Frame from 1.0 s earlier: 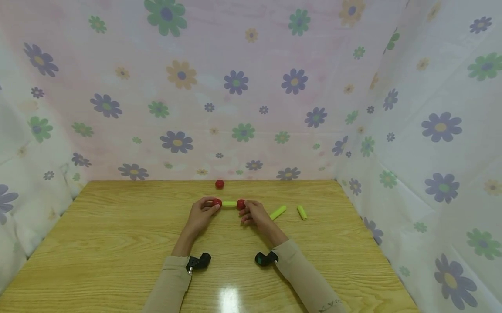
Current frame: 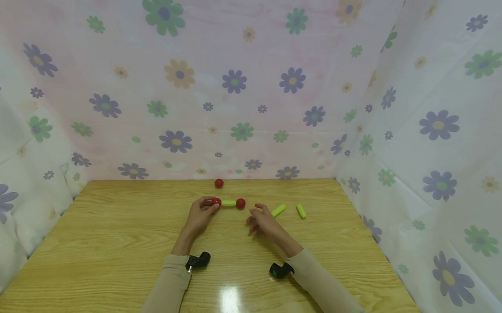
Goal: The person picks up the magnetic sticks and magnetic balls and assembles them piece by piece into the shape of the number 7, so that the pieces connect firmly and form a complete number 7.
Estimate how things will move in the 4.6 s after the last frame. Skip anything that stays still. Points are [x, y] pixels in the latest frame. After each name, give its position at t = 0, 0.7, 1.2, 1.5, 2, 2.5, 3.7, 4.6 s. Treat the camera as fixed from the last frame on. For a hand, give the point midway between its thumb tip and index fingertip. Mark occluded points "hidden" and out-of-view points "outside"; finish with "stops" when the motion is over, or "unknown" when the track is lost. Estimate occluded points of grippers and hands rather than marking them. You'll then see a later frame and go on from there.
long yellow-green magnetic stick: [277, 211] [277, 211] [274, 213] [274, 212] [271, 216] [272, 215] [261, 219] [245, 223]
right hand: [258, 207] [279, 200] [284, 204] [283, 205] [277, 211] [275, 212] [264, 211] [248, 220]

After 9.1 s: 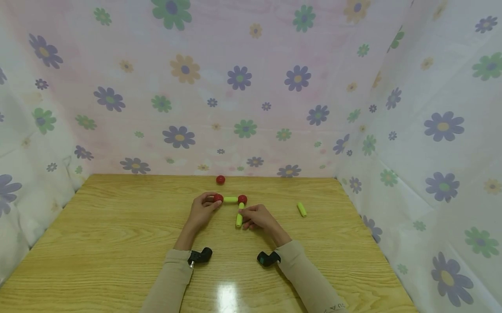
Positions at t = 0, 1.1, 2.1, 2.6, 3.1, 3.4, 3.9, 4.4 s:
right hand: [242, 214] [242, 216] [244, 216] [250, 215] [263, 206] [274, 198] [297, 191] [304, 207]

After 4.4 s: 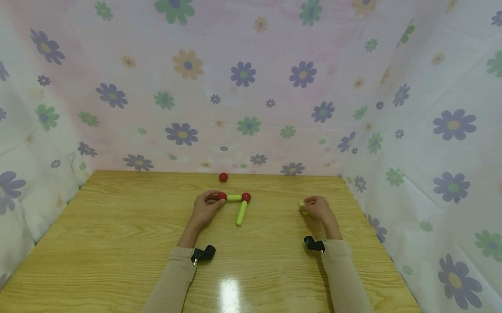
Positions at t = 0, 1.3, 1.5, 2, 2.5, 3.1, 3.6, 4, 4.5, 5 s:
short yellow-green magnetic stick: [304, 208] [269, 217] [261, 222] [235, 237] [238, 233] [237, 234] [237, 233] [237, 232] stops
right hand: [308, 205] [273, 217] [264, 226] [240, 241] [241, 236] [239, 236] [239, 235] [240, 232] [241, 231] [244, 229]

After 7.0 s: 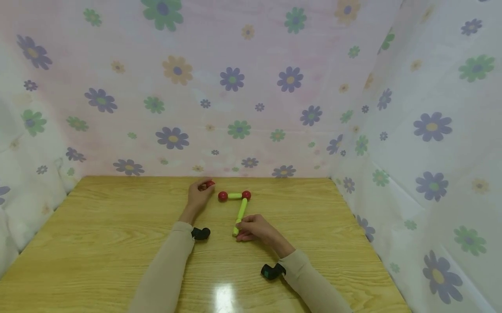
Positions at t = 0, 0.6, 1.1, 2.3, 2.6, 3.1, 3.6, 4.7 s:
short yellow-green magnetic stick: [237, 228] [236, 228] [236, 228] [234, 223] [233, 220] stops
red magnetic ball: [209, 184] [206, 187] [206, 192] [210, 198] [213, 203] [216, 209] [222, 219] [223, 225]
left hand: [217, 182] [209, 184] [209, 187] [217, 198] [221, 202] [224, 209] [230, 221] [232, 227]
right hand: [240, 228] [240, 227] [239, 227] [237, 222] [236, 220] stops

